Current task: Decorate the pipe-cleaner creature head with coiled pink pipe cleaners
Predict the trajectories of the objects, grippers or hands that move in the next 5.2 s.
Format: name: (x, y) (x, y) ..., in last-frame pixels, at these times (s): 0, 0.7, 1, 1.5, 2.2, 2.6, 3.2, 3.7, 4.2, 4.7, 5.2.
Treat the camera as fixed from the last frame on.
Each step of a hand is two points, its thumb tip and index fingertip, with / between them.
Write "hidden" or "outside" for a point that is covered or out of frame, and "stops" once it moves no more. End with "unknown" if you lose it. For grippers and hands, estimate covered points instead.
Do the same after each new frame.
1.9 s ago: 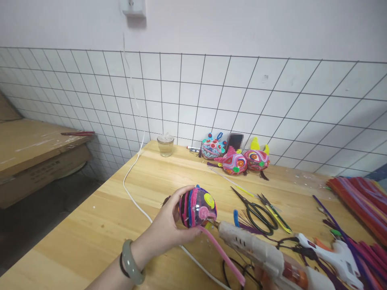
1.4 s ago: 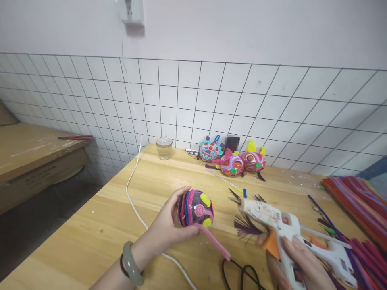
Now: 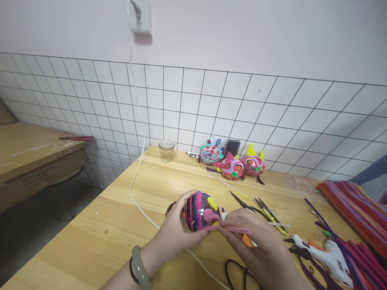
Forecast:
striped pipe-cleaner creature head with blue ears: (201, 213) (202, 215) (203, 216) (203, 218) (209, 222) (211, 225) stops
pink pipe cleaner: (226, 229) (228, 216) (226, 215) (223, 213) stops
left hand: (211, 230)/(199, 193) (211, 238)/(200, 194) (211, 239)/(200, 194) (210, 235)/(199, 194) (211, 231)/(200, 197) (211, 229)/(201, 199) (211, 231)/(201, 198) (214, 235)/(202, 198) (212, 237)/(203, 200) (212, 238)/(204, 199) (209, 230)/(204, 198)
right hand: (224, 230)/(219, 231) (220, 219)/(218, 220) (219, 219)/(219, 223) (217, 216)/(217, 221) (220, 211)/(217, 219) (218, 215)/(219, 219) (217, 220)/(221, 219) (217, 221)/(221, 221) (218, 219)/(221, 220) (220, 218)/(223, 216) (220, 218)/(217, 215)

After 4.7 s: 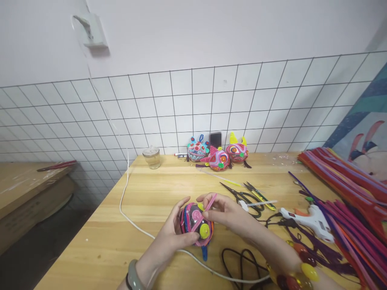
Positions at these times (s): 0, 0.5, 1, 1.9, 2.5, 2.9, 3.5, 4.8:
striped pipe-cleaner creature head with blue ears: (197, 224) (196, 224) (196, 223) (205, 219) (202, 227) (210, 205) (202, 217) (202, 213)
pink pipe cleaner: (205, 212) (205, 211) (204, 211) (210, 202) (206, 207) (217, 188) (208, 198) (204, 200)
left hand: (198, 235)/(190, 199) (194, 229)/(189, 198) (194, 226)/(187, 195) (178, 203)/(188, 206) (180, 207)/(178, 222) (162, 196)/(158, 196) (196, 226)/(197, 223) (194, 229)/(199, 227)
right hand: (201, 215)/(207, 211) (201, 215)/(201, 212) (200, 212)/(199, 197) (207, 199)/(201, 191) (202, 206)/(198, 198) (215, 189)/(211, 193) (205, 196)/(198, 197) (206, 198)/(198, 206)

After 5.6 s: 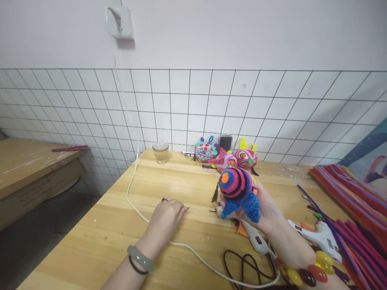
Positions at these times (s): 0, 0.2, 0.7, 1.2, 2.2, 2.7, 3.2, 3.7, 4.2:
striped pipe-cleaner creature head with blue ears: (236, 187) (233, 189) (210, 209) (221, 201) (208, 225) (209, 224) (212, 223) (211, 219) (218, 208)
pink pipe cleaner: hidden hidden hidden hidden (215, 214) (215, 212) (219, 207) (217, 206) (227, 194)
left hand: (187, 208)/(183, 218) (183, 204)/(187, 199) (202, 230)/(210, 229) (204, 224)/(203, 229) (201, 223)/(204, 201) (199, 217)/(200, 198) (197, 221)/(198, 203) (199, 215)/(198, 220) (148, 187)/(146, 191)
right hand: (240, 177)/(233, 178) (238, 180)/(234, 185) (217, 197)/(213, 206) (226, 189)/(222, 194) (209, 215)/(209, 187) (210, 211)/(209, 187) (214, 206)/(214, 183) (212, 206)/(214, 183) (224, 191)/(219, 179)

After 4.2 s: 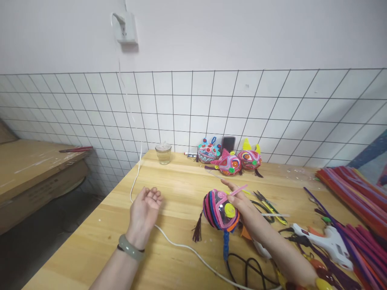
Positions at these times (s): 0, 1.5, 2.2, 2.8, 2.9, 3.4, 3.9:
striped pipe-cleaner creature head with blue ears: (220, 210) (211, 224) (208, 239) (208, 235) (207, 235) (199, 216) (189, 203)
pink pipe cleaner: (230, 196) (218, 210) (212, 222) (208, 216) (208, 215) (192, 198) (180, 191)
left hand: (150, 187)/(149, 191) (193, 206)/(190, 189) (205, 231)/(203, 198) (204, 226)/(203, 199) (205, 225)/(202, 200) (194, 205)/(198, 195) (182, 195)/(188, 192)
right hand: (226, 193)/(222, 181) (214, 209)/(214, 186) (208, 230)/(205, 193) (213, 208)/(206, 192) (215, 205)/(207, 192) (222, 195)/(216, 193) (214, 207)/(208, 202)

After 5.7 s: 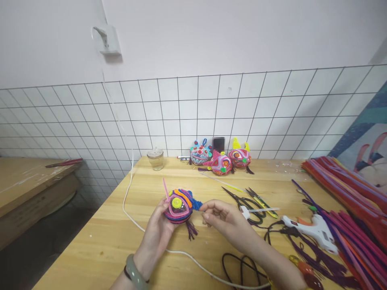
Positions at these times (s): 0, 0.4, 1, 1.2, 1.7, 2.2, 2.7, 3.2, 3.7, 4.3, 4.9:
right hand: (202, 215)/(199, 212) (199, 220)/(200, 230) (202, 231)/(203, 223) (203, 231)/(204, 222) (201, 232)/(204, 225) (200, 233)/(199, 230) (208, 237)/(203, 233) (206, 239)/(205, 232) (200, 225)/(200, 231) (202, 232)/(204, 228) (199, 229)/(203, 233)

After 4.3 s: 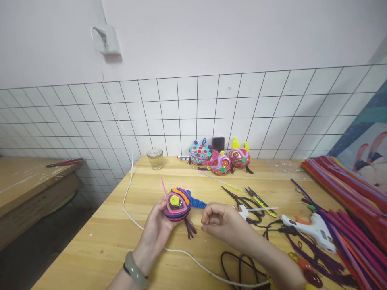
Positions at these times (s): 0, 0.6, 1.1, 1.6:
right hand: (200, 230)/(203, 226) (197, 228)/(202, 232) (196, 229)/(198, 233) (197, 227)/(198, 225)

